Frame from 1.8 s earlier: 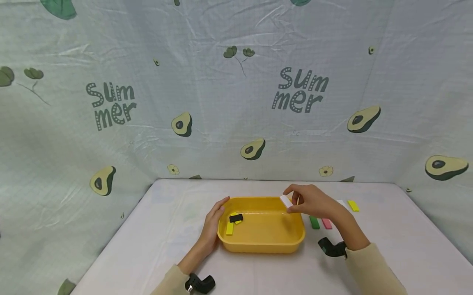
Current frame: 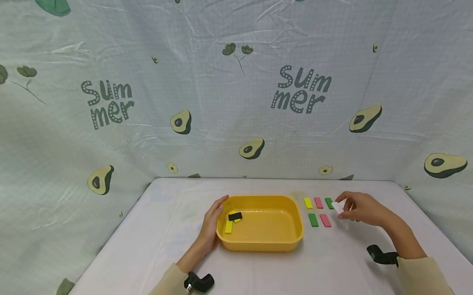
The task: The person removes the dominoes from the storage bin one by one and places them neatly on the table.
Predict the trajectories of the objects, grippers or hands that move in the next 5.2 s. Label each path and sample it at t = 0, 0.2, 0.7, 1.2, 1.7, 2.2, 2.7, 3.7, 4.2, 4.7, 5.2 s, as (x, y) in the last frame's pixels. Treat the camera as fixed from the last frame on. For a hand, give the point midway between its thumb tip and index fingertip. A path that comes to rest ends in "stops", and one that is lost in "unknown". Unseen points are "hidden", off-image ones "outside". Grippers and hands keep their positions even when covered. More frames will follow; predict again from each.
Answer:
white domino: (338, 207) (340, 211) (339, 217) (337, 219) (337, 219) (338, 219) (337, 220) (338, 226) stops
right hand: (333, 211) (336, 213) (335, 219) (334, 221) (334, 221) (333, 220) (334, 221) (326, 211) (312, 209) (293, 208) (273, 210)

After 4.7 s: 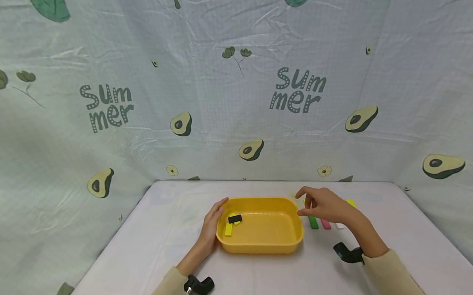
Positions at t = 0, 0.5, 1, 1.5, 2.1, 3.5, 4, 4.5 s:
black domino: (234, 219) (234, 219) (234, 219) (234, 219) (234, 219) (230, 226) stops
right hand: (294, 207) (274, 209) (251, 213) (234, 218) (232, 224) (227, 228) stops

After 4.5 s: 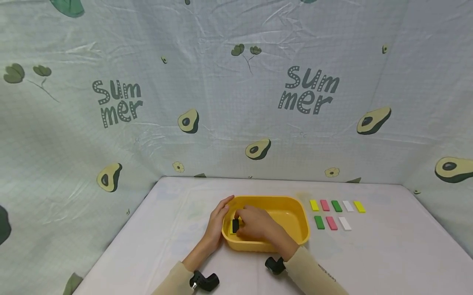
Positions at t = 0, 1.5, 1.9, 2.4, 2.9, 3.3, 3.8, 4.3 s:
black domino: (236, 225) (250, 218) (259, 213) (272, 211) (287, 209) (301, 207) (318, 208) (334, 212)
right hand: (234, 226) (248, 220) (257, 216) (270, 213) (285, 210) (299, 209) (315, 211) (331, 215)

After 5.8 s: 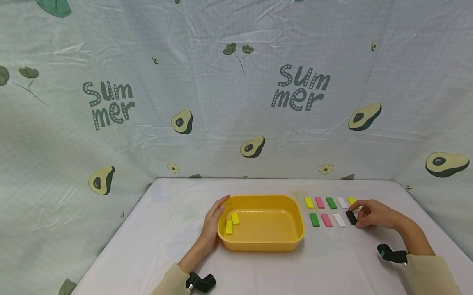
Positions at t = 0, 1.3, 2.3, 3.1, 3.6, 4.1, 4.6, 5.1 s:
right hand: (350, 218) (350, 218) (350, 218) (339, 205) (322, 202) (303, 205) (281, 207) (254, 211)

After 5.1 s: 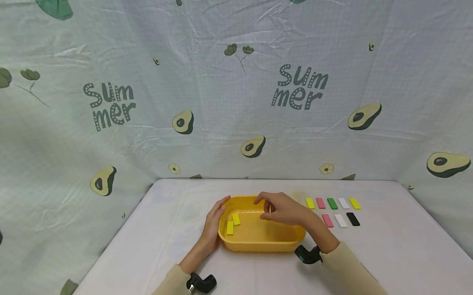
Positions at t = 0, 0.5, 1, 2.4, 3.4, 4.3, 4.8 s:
yellow domino: (236, 219) (236, 219) (236, 219) (239, 226) (240, 227) (245, 221) (246, 218)
right hand: (255, 211) (240, 216) (235, 220) (237, 226) (236, 229) (241, 223) (243, 220)

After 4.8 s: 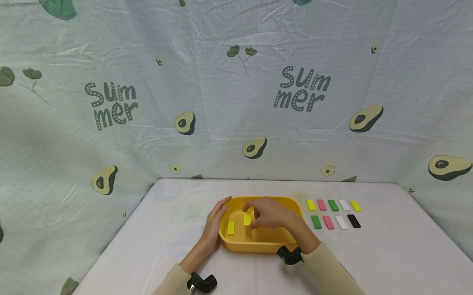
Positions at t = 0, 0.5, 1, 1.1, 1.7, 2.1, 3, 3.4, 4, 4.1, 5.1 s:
yellow domino: (247, 219) (255, 216) (264, 214) (267, 213) (279, 207) (289, 206) (307, 207) (319, 208) (335, 209) (338, 210) (363, 215)
right hand: (243, 220) (252, 219) (261, 216) (262, 215) (274, 209) (284, 209) (302, 209) (313, 210) (329, 211) (332, 212) (357, 215)

